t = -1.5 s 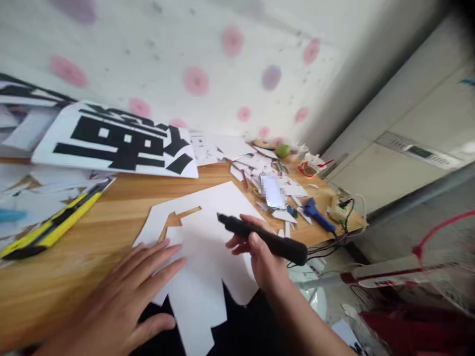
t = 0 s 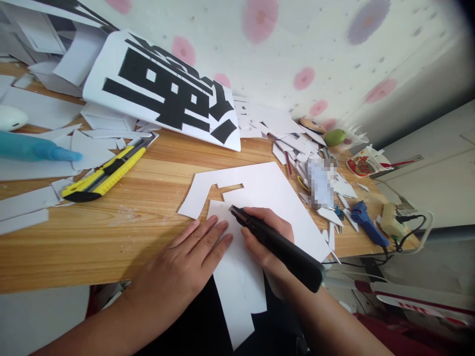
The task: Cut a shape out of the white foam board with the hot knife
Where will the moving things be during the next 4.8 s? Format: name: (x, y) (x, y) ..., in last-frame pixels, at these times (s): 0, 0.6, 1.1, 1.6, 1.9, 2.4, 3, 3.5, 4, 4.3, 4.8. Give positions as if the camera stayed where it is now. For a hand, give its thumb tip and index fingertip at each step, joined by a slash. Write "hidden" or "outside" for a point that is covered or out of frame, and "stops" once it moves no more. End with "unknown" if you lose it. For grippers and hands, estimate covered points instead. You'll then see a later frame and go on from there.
black utility knife: (276, 245) (275, 257) (286, 271) (291, 269) (317, 230) (291, 209) (284, 209) (281, 206) (294, 205) (310, 223) (308, 245)
white foam board with cutouts: (249, 227) (248, 240) (248, 228) (248, 224) (247, 227) (250, 231) stops
right hand: (243, 230)/(242, 213) (243, 238)/(238, 225) (253, 254)/(245, 238) (256, 256)/(251, 239) (295, 234)/(286, 207) (259, 208)/(265, 214) (256, 204)/(262, 214) (245, 212)/(256, 218) (262, 203)/(268, 210) (281, 222)/(279, 221) (263, 233)/(270, 225)

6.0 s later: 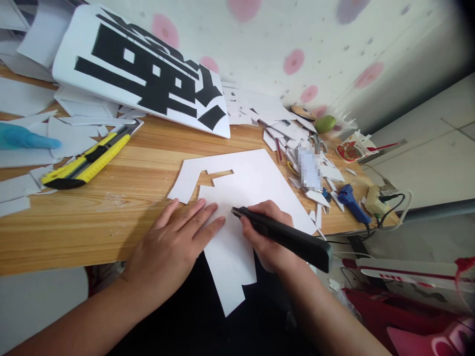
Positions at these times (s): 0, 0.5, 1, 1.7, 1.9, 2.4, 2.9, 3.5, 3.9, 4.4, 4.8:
black utility knife: (282, 234) (287, 222) (277, 202) (271, 195) (271, 195) (267, 192) (268, 191) (292, 188) (285, 215) (279, 226) (276, 253)
left hand: (191, 234)/(223, 219) (197, 234)/(222, 220) (200, 235)/(219, 225) (201, 234)/(218, 225) (202, 235)/(218, 225) (200, 235)/(219, 224) (192, 235)/(218, 225) (195, 237)/(218, 224) (197, 238)/(219, 225) (196, 237)/(219, 224) (192, 238)/(218, 225)
right hand: (242, 219)/(248, 218) (246, 216)/(252, 211) (251, 213)/(249, 196) (246, 199)/(250, 200) (246, 200)/(250, 200) (229, 211)/(242, 207) (233, 205)/(244, 205) (260, 186)/(261, 186) (235, 214)/(248, 209) (230, 218)/(242, 215) (231, 229)/(239, 231)

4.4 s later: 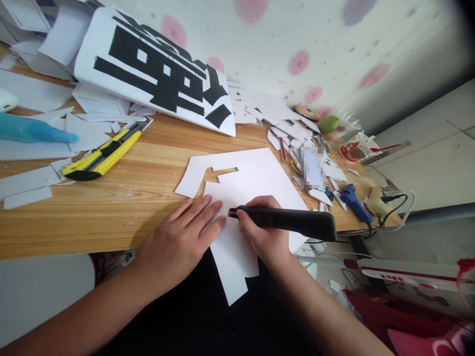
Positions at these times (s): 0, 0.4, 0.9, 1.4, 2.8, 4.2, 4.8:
black utility knife: (284, 220) (280, 245) (291, 247) (284, 233) (289, 248) (279, 200) (278, 200)
right hand: (237, 211)/(247, 209) (237, 222)/(245, 224) (244, 231)/(252, 231) (238, 218)/(246, 215) (243, 231)/(252, 233) (244, 203)/(251, 209) (243, 209)/(251, 211)

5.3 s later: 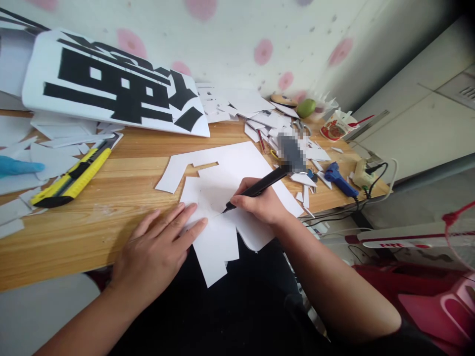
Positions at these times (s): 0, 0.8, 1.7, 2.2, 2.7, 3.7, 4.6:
black utility knife: (258, 188) (261, 188) (272, 184) (286, 176) (286, 175) (286, 179) (291, 180)
left hand: (180, 235)/(204, 221) (178, 237)/(203, 220) (180, 236)/(205, 221) (180, 235)/(204, 219) (178, 238)/(204, 219) (186, 243)/(206, 220) (182, 267)/(197, 228)
right hand: (228, 200)/(238, 200) (231, 200)/(242, 201) (244, 192)/(254, 195) (259, 185)/(268, 187) (260, 183)/(268, 185) (263, 184)/(270, 187) (263, 177)/(268, 184)

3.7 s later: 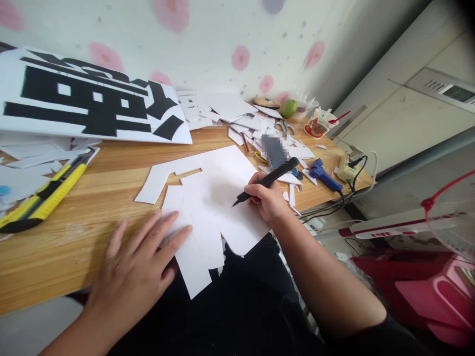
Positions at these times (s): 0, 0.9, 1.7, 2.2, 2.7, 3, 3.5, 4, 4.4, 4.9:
black utility knife: (266, 181) (270, 182) (266, 185) (241, 191) (256, 193) (224, 202) (220, 206) (220, 207) (221, 210) (232, 210)
white foam board with cutouts: (210, 206) (201, 207) (198, 207) stops
left hand: (169, 256)/(190, 230) (164, 282)/(179, 240) (164, 255)/(169, 228) (160, 251)/(169, 230) (170, 263)/(175, 235) (165, 260)/(172, 240) (161, 254)/(174, 239) (160, 254)/(173, 239) (157, 251)/(173, 238) (155, 249)/(172, 238)
right hand: (244, 188)/(252, 190) (242, 181)/(249, 187) (243, 184)/(250, 191) (209, 194)/(225, 201) (228, 192)/(239, 200) (182, 214)/(207, 216) (179, 215)/(202, 219) (177, 216)/(201, 221) (178, 219)/(205, 225) (193, 214)/(217, 224)

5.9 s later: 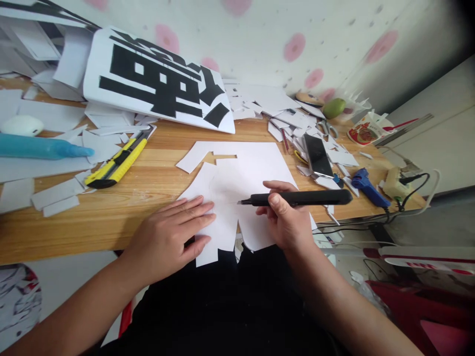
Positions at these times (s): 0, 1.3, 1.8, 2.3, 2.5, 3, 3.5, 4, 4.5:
black utility knife: (295, 199) (234, 188) (233, 184) (232, 180) (232, 178) (235, 170) (236, 166) (231, 165) (235, 180)
white foam board with cutouts: (239, 193) (229, 197) (227, 194) (225, 193) (226, 192) (226, 195) (227, 195) (229, 195) (232, 196)
left hand: (206, 234)/(214, 218) (205, 254)/(209, 237) (204, 256)/(208, 239) (204, 258)/(208, 240) (203, 256)/(208, 240) (202, 257)/(208, 241) (202, 258)/(208, 242) (204, 254)/(208, 241) (203, 251)/(210, 237)
right hand: (266, 194)/(266, 189) (212, 215)/(220, 206) (209, 211)/(221, 204) (210, 207)/(222, 200) (210, 206)/(222, 198) (214, 193)/(226, 187) (215, 188)/(225, 182) (211, 189)/(222, 182) (211, 209)/(224, 197)

